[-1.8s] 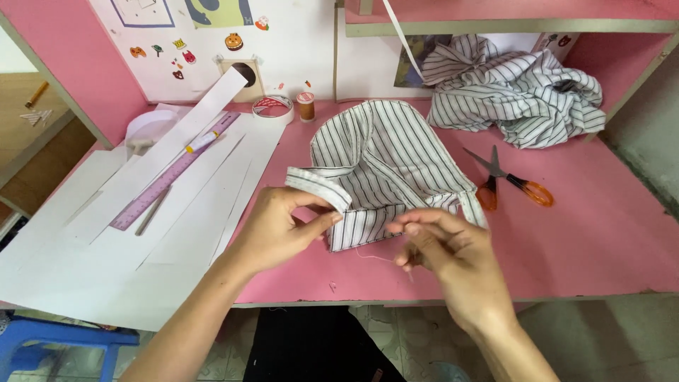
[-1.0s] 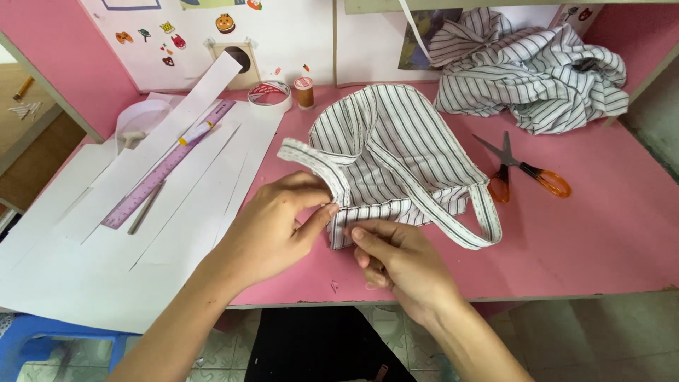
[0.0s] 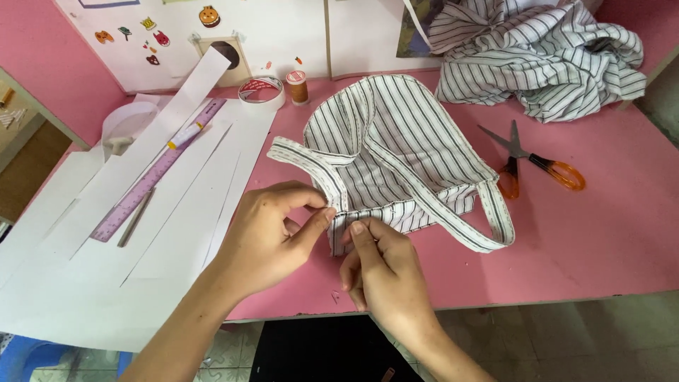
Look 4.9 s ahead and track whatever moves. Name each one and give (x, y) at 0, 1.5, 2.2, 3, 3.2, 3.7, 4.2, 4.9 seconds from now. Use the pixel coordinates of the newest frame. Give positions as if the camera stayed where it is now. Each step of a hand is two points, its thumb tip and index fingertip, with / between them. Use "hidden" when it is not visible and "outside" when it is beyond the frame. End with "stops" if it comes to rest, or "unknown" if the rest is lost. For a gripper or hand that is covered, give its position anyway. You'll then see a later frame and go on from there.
left hand: (330, 213)/(328, 218) (322, 221)/(324, 227) (337, 241)/(331, 222) (335, 224)/(328, 216) (333, 219)/(327, 229) (336, 220)/(329, 220) (338, 224)/(339, 215) (328, 237)/(339, 239)
right hand: (355, 225)/(345, 249) (351, 226)/(336, 245) (352, 244)/(340, 244) (350, 243)/(340, 248) (351, 242)/(341, 247) (365, 243)/(349, 233) (355, 239)/(343, 243) (354, 263)/(343, 242)

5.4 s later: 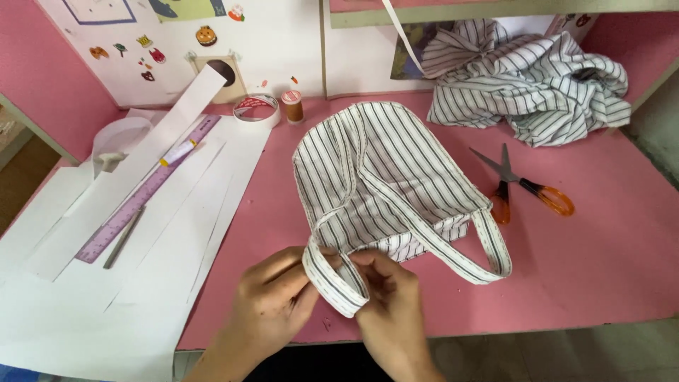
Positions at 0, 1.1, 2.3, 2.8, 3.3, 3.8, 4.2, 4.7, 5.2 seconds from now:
white striped fabric bag with straps: (382, 186) (362, 188) (380, 193) (376, 186) (365, 159) (368, 157) (368, 160) (370, 163) (374, 167)
sewing needle with thread: hidden hidden (605, 28) (494, 70) (333, 175) (316, 213) (316, 218) (316, 223) (308, 221)
left hand: (326, 269)/(334, 257) (304, 263)/(310, 261) (295, 264)/(313, 253) (308, 254)/(315, 241) (301, 248)/(306, 238) (305, 241)/(306, 231) (301, 243)/(304, 233) (303, 244)/(306, 234) (308, 246)/(310, 234)
right hand: (342, 284)/(341, 262) (319, 252)/(321, 261) (606, 25)/(617, 27) (493, 80)/(490, 75) (353, 173)/(335, 183) (322, 209)/(311, 214) (319, 209)/(309, 214) (320, 210)/(311, 218) (316, 217)/(311, 225)

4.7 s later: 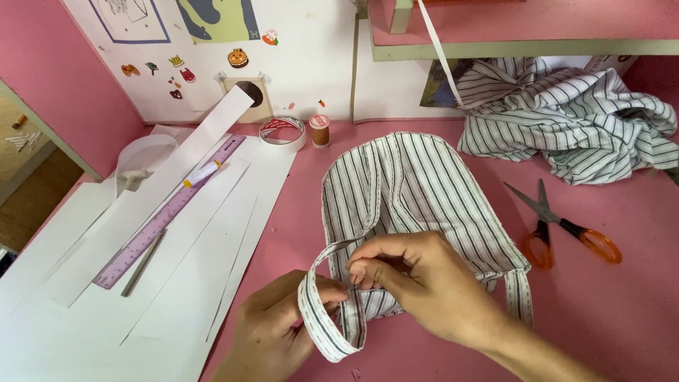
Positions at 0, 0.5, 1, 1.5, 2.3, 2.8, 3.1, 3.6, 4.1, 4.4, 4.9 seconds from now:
white striped fabric bag with straps: (414, 219) (419, 225) (420, 216) (423, 225) (420, 248) (415, 250) (411, 249) (405, 254) (407, 260) (407, 262) (426, 271)
left hand: (337, 305)/(340, 295) (342, 308)/(345, 295) (345, 310)/(349, 295) (323, 288)/(341, 291) (343, 301)/(355, 298) (336, 298)/(345, 291) (334, 302)/(341, 300) (328, 311)/(336, 308) (322, 314)/(333, 312) (317, 312)/(328, 308) (349, 337)/(362, 322)
right hand: (356, 268)/(345, 274) (354, 279)/(348, 287) (354, 266)/(345, 278) (345, 268)/(342, 267) (355, 272)/(351, 267) (347, 277)/(341, 273) (355, 273)/(345, 267) (341, 286)/(334, 285) (335, 302)/(335, 304) (329, 304)/(329, 303) (395, 344)/(378, 336)

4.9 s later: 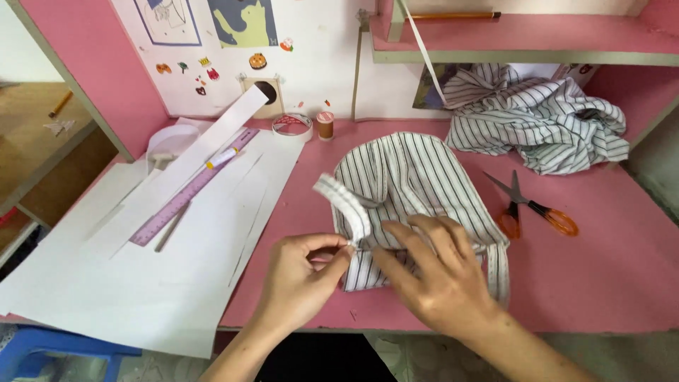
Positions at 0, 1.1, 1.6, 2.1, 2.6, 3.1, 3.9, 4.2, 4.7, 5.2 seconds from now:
sewing needle with thread: hidden (502, 326) (451, 333) (342, 232) (345, 225) (349, 223) (382, 239) (376, 257) stops
left hand: (352, 255)/(361, 246) (343, 236)/(346, 232) (340, 236)/(344, 231) (332, 240)/(335, 239) (345, 231)/(341, 227) (264, 231)/(258, 244) (341, 239)/(348, 233) (363, 250)/(365, 243) stops
right hand: (386, 251)/(374, 243) (509, 335)/(504, 337) (452, 344)/(450, 347) (351, 234)/(349, 222) (352, 227)/(340, 232) (358, 224)/(347, 231) (394, 259)/(375, 234) (372, 273)/(366, 295) (379, 265)/(366, 282) (377, 262)/(357, 272)

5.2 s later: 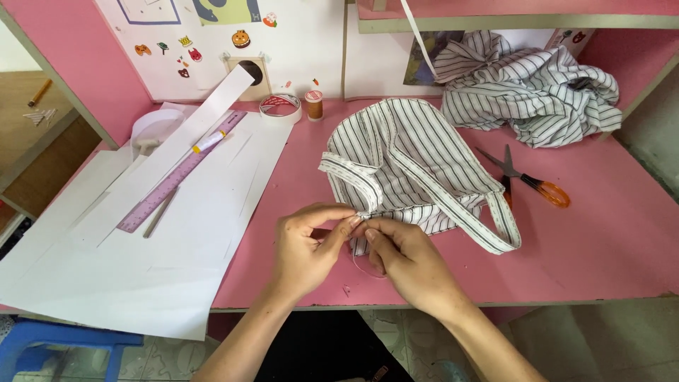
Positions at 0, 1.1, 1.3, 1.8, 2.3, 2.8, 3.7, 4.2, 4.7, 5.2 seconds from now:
white striped fabric bag with straps: (403, 172) (402, 170) (402, 171) (396, 170) (395, 171) (393, 169) (378, 155) (374, 158) (369, 156) (367, 158)
left hand: (356, 220)/(358, 211) (356, 216)/(362, 221) (358, 217)/(366, 216) (342, 222)/(353, 210) (347, 226)/(354, 224) (342, 227)/(344, 230) (356, 207)/(369, 197) (367, 212)/(371, 211) (363, 209)/(372, 204) (363, 219)/(360, 218)
right hand: (369, 230)/(349, 242) (366, 222)/(349, 240) (364, 223)/(357, 245) (371, 235)/(358, 244) (369, 234)/(362, 248) (373, 235)/(365, 250) (389, 234)/(388, 193) (398, 221)/(386, 203) (387, 222)/(388, 219) (375, 230)/(364, 225)

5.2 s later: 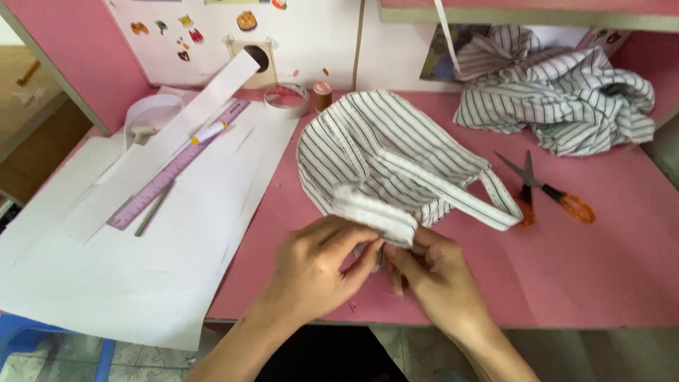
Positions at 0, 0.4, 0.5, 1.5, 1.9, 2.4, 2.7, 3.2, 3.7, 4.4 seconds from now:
white striped fabric bag with straps: (382, 168) (385, 168) (387, 166) (408, 170) (406, 169) (406, 168) (405, 168) (403, 166) (401, 167) (398, 168)
left hand: (375, 240)/(372, 239) (372, 238)/(371, 239) (370, 238)/(372, 235) (382, 237)/(383, 238) (382, 236)/(380, 237) (382, 235)/(383, 237) (384, 235)/(384, 234) (381, 232)/(382, 228) (375, 229)/(377, 228) (375, 245)/(378, 237)
right hand: (386, 248)/(374, 242) (387, 254)/(381, 253) (388, 254)/(380, 252) (396, 255)/(390, 257) (398, 256)/(390, 257) (404, 260)/(391, 255) (394, 256)/(384, 249) (391, 249)/(379, 249) (390, 250)/(379, 250) (384, 250)/(378, 251)

